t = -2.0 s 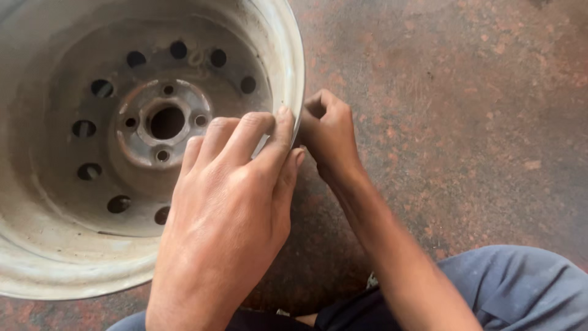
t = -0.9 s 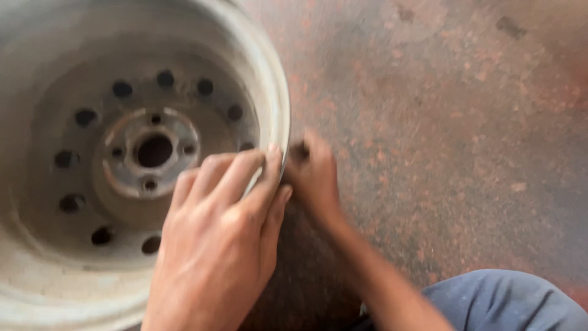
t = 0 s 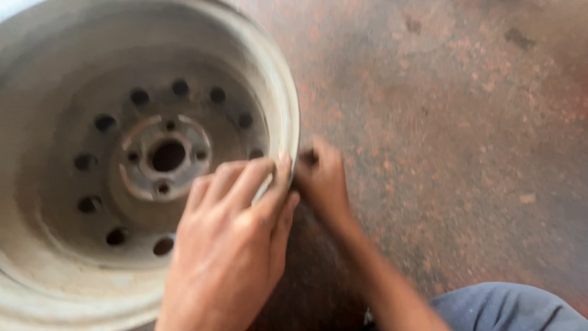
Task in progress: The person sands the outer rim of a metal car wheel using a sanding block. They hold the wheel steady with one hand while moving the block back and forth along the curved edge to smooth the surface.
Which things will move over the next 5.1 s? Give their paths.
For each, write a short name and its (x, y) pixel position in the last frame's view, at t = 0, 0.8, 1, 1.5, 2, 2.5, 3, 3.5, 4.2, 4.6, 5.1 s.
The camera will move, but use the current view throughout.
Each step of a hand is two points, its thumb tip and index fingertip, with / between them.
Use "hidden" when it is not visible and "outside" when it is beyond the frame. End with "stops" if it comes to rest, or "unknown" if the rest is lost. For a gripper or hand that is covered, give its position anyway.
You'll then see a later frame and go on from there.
gray metal car wheel: (147, 158) (143, 160) (153, 154) (159, 159) (159, 162) (162, 162) (162, 160) (161, 154) stops
small brown and green sanding block: (309, 158) (309, 162) (307, 126) (310, 148) (308, 178) (309, 141) (308, 134) (306, 153) (307, 151) (303, 131) (309, 123)
right hand: (284, 155)/(298, 161) (285, 155)/(299, 162) (289, 124)/(293, 127) (291, 147)/(300, 147) (288, 170)/(296, 178) (291, 142)/(301, 147) (291, 133)/(292, 135) (286, 147)/(293, 149) (285, 150)/(299, 153) (282, 134)/(293, 138) (288, 122)/(289, 121)

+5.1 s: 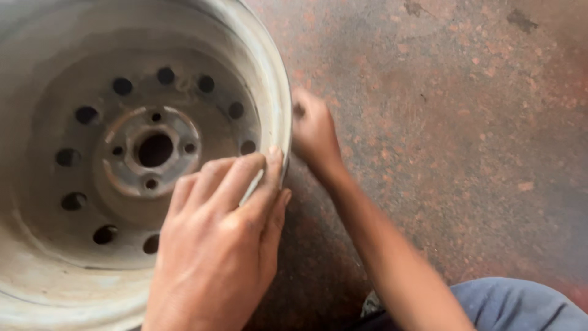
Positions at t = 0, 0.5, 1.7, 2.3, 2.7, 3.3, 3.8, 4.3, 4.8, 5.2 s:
gray metal car wheel: (138, 152) (128, 153) (129, 159) (137, 145) (144, 137) (150, 200) (122, 181) (113, 170) (116, 176) (112, 163)
small brown and green sanding block: (299, 111) (294, 140) (294, 177) (352, 183) (327, 168) (303, 177) (292, 132) (287, 141) (289, 149) (292, 127)
left hand: (281, 199)/(272, 161) (280, 197)/(270, 157) (277, 194)/(271, 150) (282, 192)/(260, 157) (244, 128)/(242, 129) (283, 159)/(254, 193) (278, 169)/(247, 198) (271, 175)/(251, 140) (269, 183)/(255, 142) (270, 185)/(257, 143)
right hand: (278, 111)/(279, 110) (274, 133)/(282, 136) (273, 173)/(283, 177) (359, 179)/(358, 165) (328, 172)/(321, 163) (287, 180)/(286, 171) (268, 140)/(276, 143) (264, 142)/(273, 143) (263, 146)/(271, 149) (268, 127)/(279, 130)

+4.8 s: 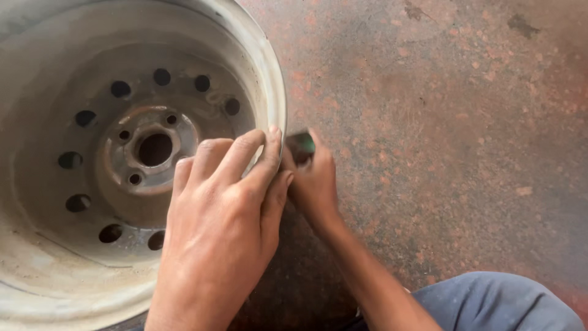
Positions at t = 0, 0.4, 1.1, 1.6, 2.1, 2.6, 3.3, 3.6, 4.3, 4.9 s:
gray metal car wheel: (137, 151) (134, 138) (140, 134) (137, 134) (137, 148) (143, 135) (136, 144) (132, 137) (117, 143) (124, 134)
small brown and green sanding block: (300, 147) (304, 126) (307, 108) (302, 142) (293, 129) (305, 104) (300, 119) (302, 125) (296, 156) (301, 140)
right hand: (275, 141)/(282, 146) (281, 123)/(291, 127) (289, 114)/(290, 114) (284, 139)/(286, 127) (270, 128)/(279, 114) (279, 113)/(281, 120) (276, 124)/(285, 127) (280, 126)/(287, 136) (270, 148)/(277, 145) (278, 136)/(284, 128)

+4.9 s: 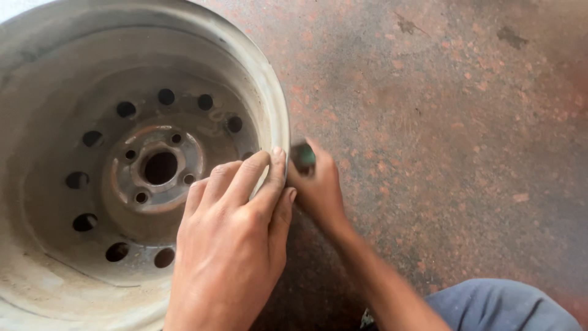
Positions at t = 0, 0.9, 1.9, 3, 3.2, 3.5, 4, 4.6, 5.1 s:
gray metal car wheel: (141, 168) (152, 170) (161, 174) (141, 195) (132, 195) (133, 188) (151, 177) (142, 178) (150, 180)
small brown and green sanding block: (302, 157) (293, 108) (295, 116) (301, 157) (301, 186) (299, 176) (307, 144) (305, 138) (307, 132)
left hand: (289, 191)/(277, 152) (290, 200)/(277, 161) (290, 199)/(279, 156) (287, 194)/(277, 165) (287, 195)/(271, 158) (284, 193)/(271, 155) (293, 200)/(283, 157) (285, 193)/(278, 156) (289, 198)/(281, 163)
right hand: (281, 155)/(286, 147) (279, 115)/(274, 108) (273, 125)/(277, 128) (278, 162)/(285, 172) (277, 175)/(284, 181) (275, 168)/(282, 173) (279, 150)/(287, 154) (276, 146)/(280, 140) (282, 148)/(287, 138)

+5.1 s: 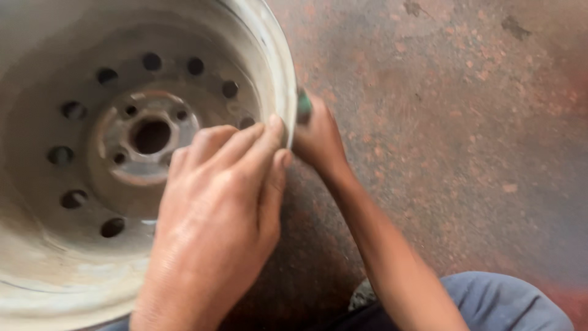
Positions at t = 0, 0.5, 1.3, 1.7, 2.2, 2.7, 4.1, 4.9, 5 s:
gray metal car wheel: (134, 140) (126, 141) (137, 136) (133, 137) (133, 143) (129, 144) (126, 141) (104, 149) (100, 147)
small brown and green sanding block: (303, 107) (303, 132) (303, 106) (306, 123) (308, 128) (306, 115) (298, 155) (300, 131) (300, 139)
left hand: (281, 164)/(274, 131) (280, 157)/(272, 123) (283, 159)/(277, 122) (282, 162)/(273, 123) (283, 159)/(275, 123) (280, 154)/(274, 120) (276, 164)/(246, 178) (269, 147)/(250, 167) (267, 147)/(248, 163)
right hand: (277, 122)/(282, 113) (271, 131)/(273, 125) (271, 115)/(269, 113) (273, 123)/(274, 114) (274, 129)/(274, 129) (279, 131)/(285, 143) (284, 152)/(290, 143) (274, 130)/(286, 134) (276, 139)/(283, 139)

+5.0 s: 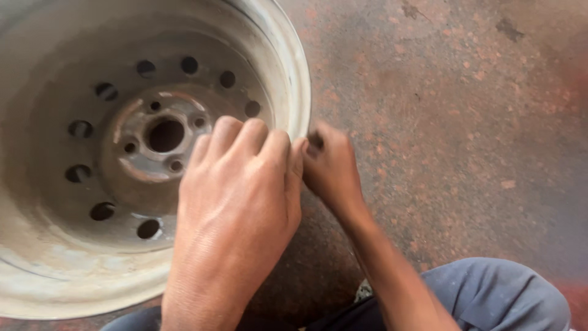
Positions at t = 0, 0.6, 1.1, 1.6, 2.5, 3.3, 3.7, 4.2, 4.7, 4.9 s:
gray metal car wheel: (147, 138) (154, 135) (156, 139) (156, 138) (171, 130) (165, 127) (172, 137) (152, 139) (177, 144) (196, 136)
small brown and green sanding block: (315, 142) (319, 141) (310, 143) (312, 112) (312, 105) (311, 147) (314, 119) (315, 159) (315, 167) (338, 173)
left hand: (301, 144)/(279, 159) (305, 144)/(285, 160) (303, 143)/(282, 161) (311, 158)/(300, 127) (314, 162)/(309, 125) (311, 148)/(309, 109) (312, 160)/(309, 124) (312, 157)/(303, 118) (317, 160)/(314, 120) (320, 164)/(317, 125)
right hand: (293, 140)/(299, 141) (293, 134)/(301, 125) (288, 140)/(294, 138) (290, 116)/(298, 118) (286, 108)/(290, 106) (296, 138)/(300, 138) (294, 133)/(296, 120) (296, 148)/(299, 155) (294, 158)/(300, 154) (324, 165)/(323, 162)

